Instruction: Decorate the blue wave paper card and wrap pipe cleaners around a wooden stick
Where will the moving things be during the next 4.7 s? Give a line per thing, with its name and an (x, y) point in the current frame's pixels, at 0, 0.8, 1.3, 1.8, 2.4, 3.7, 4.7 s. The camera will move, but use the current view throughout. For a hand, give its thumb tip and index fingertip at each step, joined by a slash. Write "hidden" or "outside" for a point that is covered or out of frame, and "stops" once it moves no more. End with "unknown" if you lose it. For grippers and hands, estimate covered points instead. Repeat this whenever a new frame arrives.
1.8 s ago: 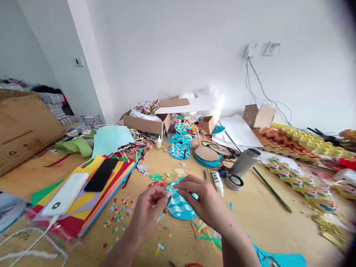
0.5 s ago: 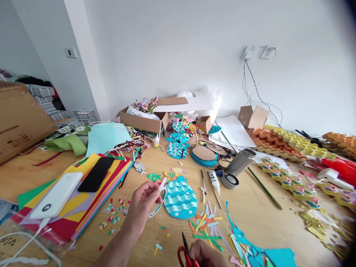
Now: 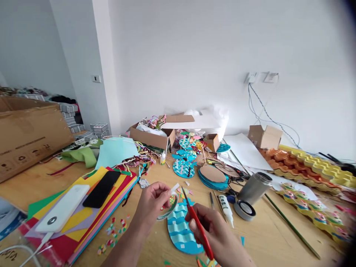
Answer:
red-handled scissors: (194, 217) (192, 219) (193, 219) (192, 219) (192, 218) (195, 212) (205, 213)
thin roll of white tape: (168, 207) (171, 210) (171, 210) (171, 210) (172, 210) (171, 208) (158, 170)
small piece of white tape: hidden hidden hidden hidden hidden (186, 187) (196, 184)
left hand: (172, 190)/(171, 194) (176, 193)/(174, 198) (177, 193)/(174, 198) (176, 194)/(174, 199) (177, 194)/(175, 199) (179, 197)/(174, 198) (162, 168)/(162, 167)
right hand: (184, 221)/(190, 231) (182, 223)/(191, 231) (181, 223)/(192, 232) (180, 221)/(189, 231) (180, 220)/(190, 230) (190, 211)/(199, 223) (198, 213)/(209, 225)

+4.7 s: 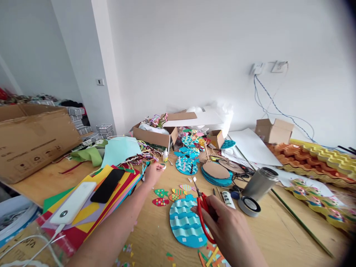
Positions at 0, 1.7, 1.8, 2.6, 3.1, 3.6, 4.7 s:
blue wave paper card: (187, 221) (187, 221) (187, 221) (186, 217) (189, 206) (174, 215) (182, 221)
red-handled scissors: (202, 205) hidden outside outside hidden hidden hidden
small piece of white tape: (195, 179) (168, 197) (168, 195) (161, 175) (158, 163) (173, 169) (189, 184)
left hand: (164, 165)/(164, 165) (169, 208)/(169, 200) (172, 206)/(170, 194) (172, 207)/(167, 192) (165, 176)/(160, 166) (176, 188)/(174, 171) (184, 207)/(189, 185)

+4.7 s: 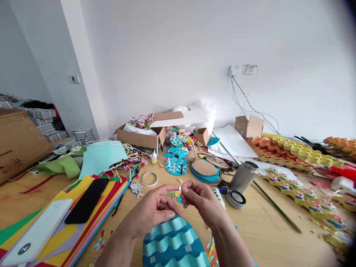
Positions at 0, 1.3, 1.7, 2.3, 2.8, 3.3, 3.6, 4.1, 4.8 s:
blue wave paper card: (175, 250) (168, 230) (171, 229) (164, 228) (163, 230) (162, 232) (160, 232) stops
small piece of white tape: (180, 189) hidden hidden (176, 191) (169, 192) (165, 193) (168, 197) stops
left hand: (176, 217)/(181, 190) (165, 191)/(160, 181) (164, 191)/(165, 184) (163, 193)/(167, 186) (162, 195)/(167, 186) (162, 194)/(166, 186) (163, 195)/(166, 186) (161, 194)/(165, 185) (162, 197)/(166, 188)
right hand: (183, 186)/(182, 193) (182, 184)/(183, 190) (184, 183)/(185, 188) (178, 188)/(180, 196) (169, 194)/(171, 201) (170, 195)/(172, 203) stops

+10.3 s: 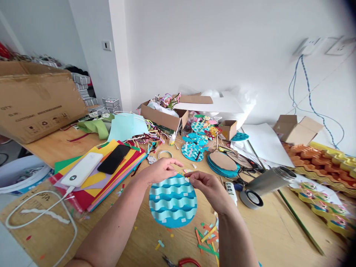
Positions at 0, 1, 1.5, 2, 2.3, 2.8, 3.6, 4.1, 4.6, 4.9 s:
blue wave paper card: (173, 200) (177, 197) (178, 197) (178, 196) (178, 197) (177, 196) (177, 197) (173, 200) (170, 209) (169, 211)
left hand: (178, 174)/(184, 168) (179, 172)/(184, 166) (179, 172)/(184, 166) (179, 172)/(185, 166) (178, 172)/(184, 166) (178, 172)/(184, 166) (178, 173)/(183, 166) (180, 176)/(184, 168) (181, 183)/(188, 173) (181, 186)/(189, 171)
right hand: (190, 178)/(192, 185) (189, 174)/(188, 179) (189, 175)/(188, 179) (190, 176)/(188, 179) (189, 175)/(188, 179) (189, 175)/(188, 179) (188, 175)/(188, 179) (187, 175)/(187, 181) (186, 182)/(187, 190) (185, 187)/(186, 192)

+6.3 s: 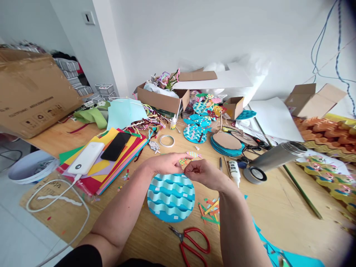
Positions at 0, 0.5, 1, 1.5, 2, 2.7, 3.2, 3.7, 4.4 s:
blue wave paper card: (171, 197) (171, 197) (172, 195) (173, 193) (173, 193) (173, 192) (175, 190) (175, 189) (175, 186)
right hand: (188, 175)/(188, 180) (187, 175)/(188, 180) (186, 172)/(188, 177) (186, 172)/(188, 177) (186, 172)/(189, 177) (187, 171)/(188, 176) (187, 169)/(188, 174) stops

